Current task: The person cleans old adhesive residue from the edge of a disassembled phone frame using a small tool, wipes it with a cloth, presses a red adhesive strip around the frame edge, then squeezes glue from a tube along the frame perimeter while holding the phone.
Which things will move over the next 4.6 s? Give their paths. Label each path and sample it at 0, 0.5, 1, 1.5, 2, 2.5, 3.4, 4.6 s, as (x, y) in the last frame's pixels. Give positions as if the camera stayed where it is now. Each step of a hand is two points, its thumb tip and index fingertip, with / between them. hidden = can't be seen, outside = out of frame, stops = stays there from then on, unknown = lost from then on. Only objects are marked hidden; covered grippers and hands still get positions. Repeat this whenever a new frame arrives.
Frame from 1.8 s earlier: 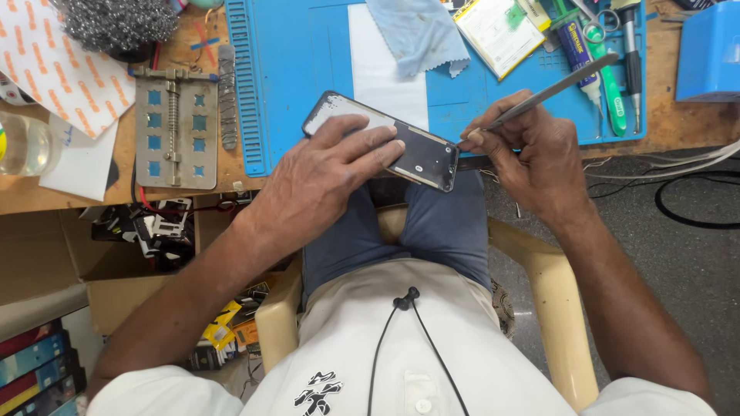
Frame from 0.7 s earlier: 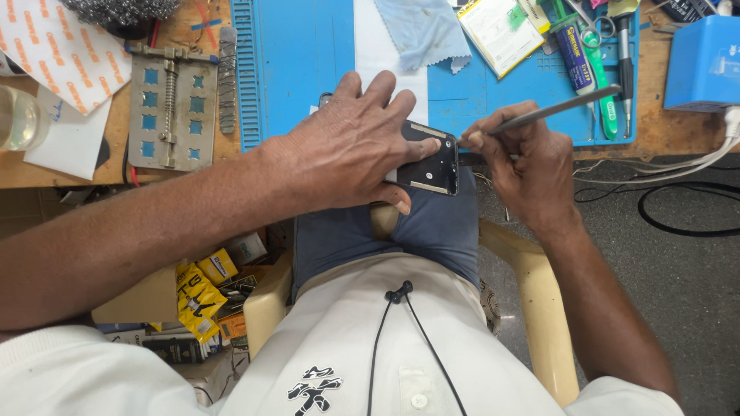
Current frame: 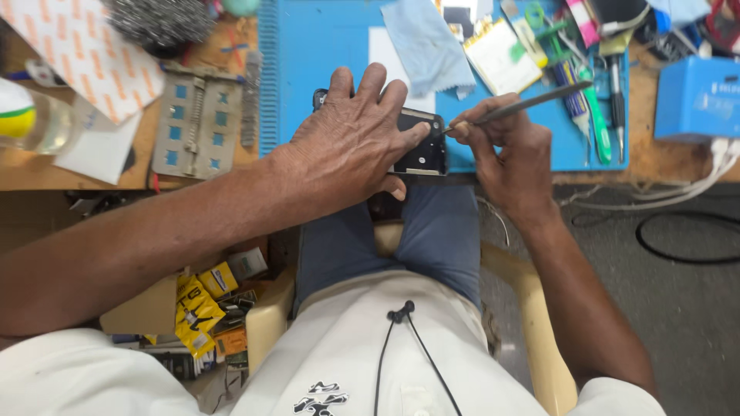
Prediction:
black and silver phone frame: (382, 134) (376, 132) (384, 126) (382, 141) (383, 145) (386, 145) (385, 151) (382, 157)
long metal tweezers: (518, 106) (509, 106) (555, 89) (528, 127) (514, 131) (518, 137) (518, 191) (500, 195)
left hand: (400, 197)/(416, 126) (389, 195)/(397, 126) (404, 189)/(416, 113) (399, 188)/(411, 122) (398, 194)/(406, 125) (396, 191)/(399, 131) (392, 196)/(405, 128) (388, 196)/(389, 143)
right hand: (463, 123)/(474, 113) (455, 115)/(467, 105) (485, 94)/(499, 89) (466, 129)/(478, 123) (461, 129)/(473, 125) (465, 130)/(476, 127) (470, 156)/(469, 145) (457, 151)/(455, 140)

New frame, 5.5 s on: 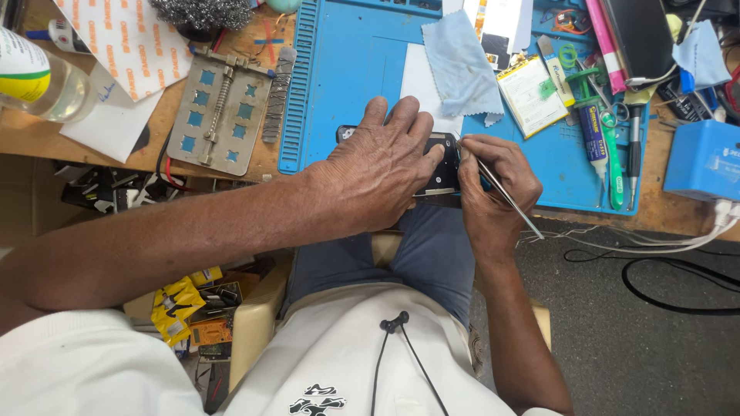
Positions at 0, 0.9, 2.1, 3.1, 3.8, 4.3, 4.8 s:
black and silver phone frame: (399, 162) (399, 155) (391, 155) (392, 156) (393, 151) (391, 138) (386, 144)
long metal tweezers: (503, 193) (491, 186) (535, 126) (520, 79) (593, 54) (576, 85) (560, 114)
light blue cleaning cloth: (460, 67) (460, 67) (460, 67) (460, 67) (460, 67) (463, 60) (451, 156)
left hand: (404, 201)/(420, 147) (405, 185)/(419, 140) (400, 202)/(425, 145) (397, 182)/(429, 142) (392, 176)/(427, 142) (379, 174)/(404, 154) (384, 173)/(407, 156)
right hand: (464, 152)/(465, 143) (459, 146)/(461, 136) (471, 136)/(478, 131) (461, 120)/(473, 111) (511, 117)/(525, 87) (483, 97)/(500, 66) (463, 147)/(462, 137)

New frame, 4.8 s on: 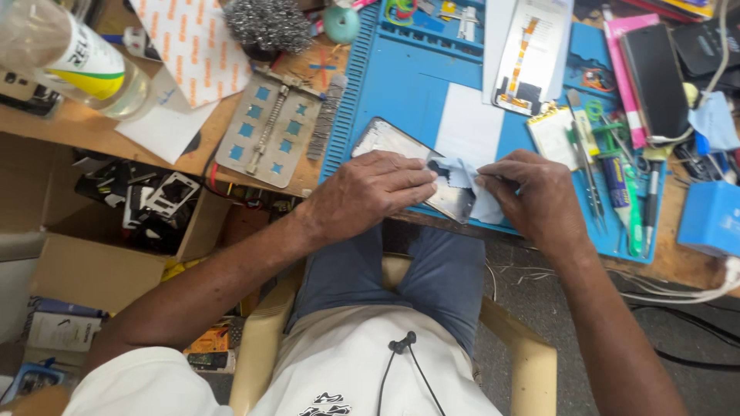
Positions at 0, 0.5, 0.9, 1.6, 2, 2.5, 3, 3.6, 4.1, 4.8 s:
black and silver phone frame: (413, 170) (422, 172) (424, 173) (413, 164) (419, 162) (436, 125) (411, 117) (424, 140) (417, 148) (413, 149)
light blue cleaning cloth: (476, 188) (386, 128) (385, 118) (464, 184) (508, 277) (498, 287) (498, 279) (464, 182) (417, 75) (444, 99)
left hand: (407, 197)/(432, 184) (416, 200)/(438, 186) (413, 198)/(437, 185) (405, 192)/(429, 179) (403, 200)/(420, 174) (429, 123)/(440, 116) (403, 124)/(421, 112) (412, 98)/(426, 85) (384, 100)/(423, 82) (371, 95)/(418, 72)
right hand: (483, 180)/(483, 171) (393, 110)/(401, 107) (401, 107)/(397, 99) (493, 203)/(473, 172) (529, 278)/(520, 256) (514, 288)/(511, 268) (512, 279)/(514, 261) (448, 181)/(466, 147) (379, 165)/(408, 92) (406, 192)/(438, 120)

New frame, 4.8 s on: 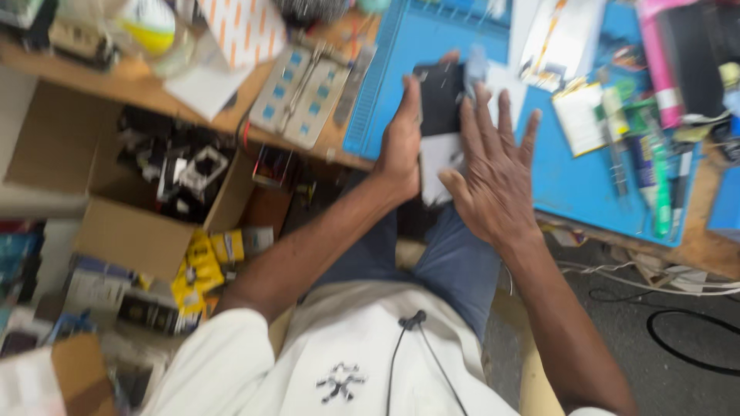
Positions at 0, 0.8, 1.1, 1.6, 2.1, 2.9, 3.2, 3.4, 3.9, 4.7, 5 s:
black and silver phone frame: (443, 133) (443, 126) (435, 133) (440, 142) (444, 145) (437, 136) (435, 131) (458, 141) (462, 123) (469, 124) (469, 124)
light blue cleaning cloth: (479, 79) (417, 53) (425, 169) (451, 56) (437, 71) (474, 185) (502, 202) (596, 163) (614, 167) stops
left hand: (405, 77)/(453, 57) (387, 73)/(440, 43) (391, 75)/(436, 44) (399, 85)/(448, 60) (412, 82)/(456, 86) (392, 86)/(448, 78) (385, 78)/(447, 60) (395, 83)/(469, 67) (404, 77)/(423, 40) (404, 94)/(408, 63) outside
right hand: (435, 172)/(470, 104) (386, 163)/(425, 81) (382, 264)/(416, 184) (438, 136)/(451, 78) (449, 87)/(446, 69) (453, 227)/(444, 214) (540, 201)/(539, 204) (607, 178)/(622, 151) (449, 205)/(522, 135) (490, 173)/(522, 107) (508, 160)/(539, 110)

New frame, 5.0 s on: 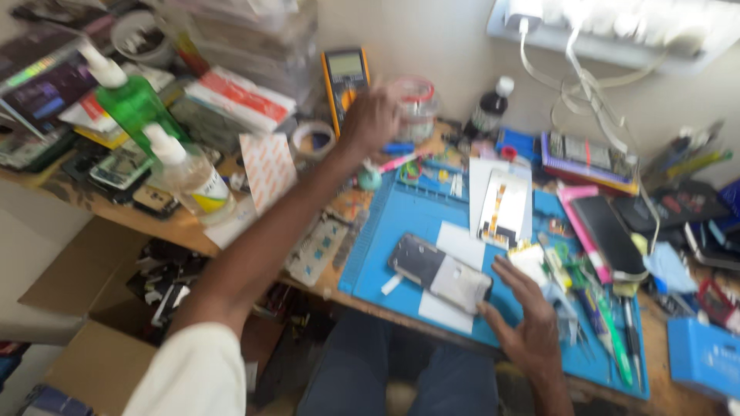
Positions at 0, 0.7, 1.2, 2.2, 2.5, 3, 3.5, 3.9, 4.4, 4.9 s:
red adhesive tape roll: (409, 90) (373, 196) (334, 309) (352, 303) (347, 301) (359, 298) (404, 368) (404, 366) (402, 356) (397, 356)
right hand: (481, 305)/(499, 264) (511, 302)/(521, 281) (453, 330)/(470, 277) (459, 336)/(470, 291) (404, 338)/(406, 291) (475, 365)/(487, 324) (418, 407)/(410, 399) (432, 386)/(417, 383) (432, 381)/(417, 369) (427, 385)/(413, 374)

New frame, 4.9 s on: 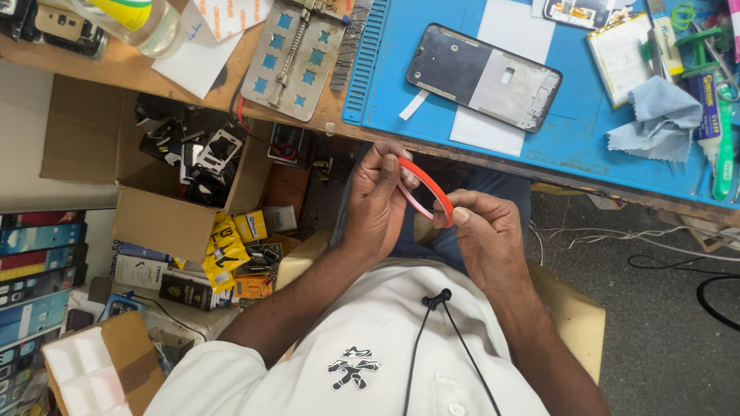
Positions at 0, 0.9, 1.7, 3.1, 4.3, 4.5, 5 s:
red adhesive tape roll: (423, 190) (422, 187) (442, 194) (418, 142) (424, 29) stops
left hand: (393, 157)/(405, 157) (408, 168)/(413, 161) (449, 195)/(450, 182) (437, 178)/(463, 158) (422, 34)/(412, 31) (419, 33)/(414, 36) (415, 37)/(418, 40)
right hand: (459, 214)/(443, 204) (453, 214)/(439, 207) (471, 209)/(460, 197) (474, 172)/(481, 162) (556, 94)/(562, 95) stops

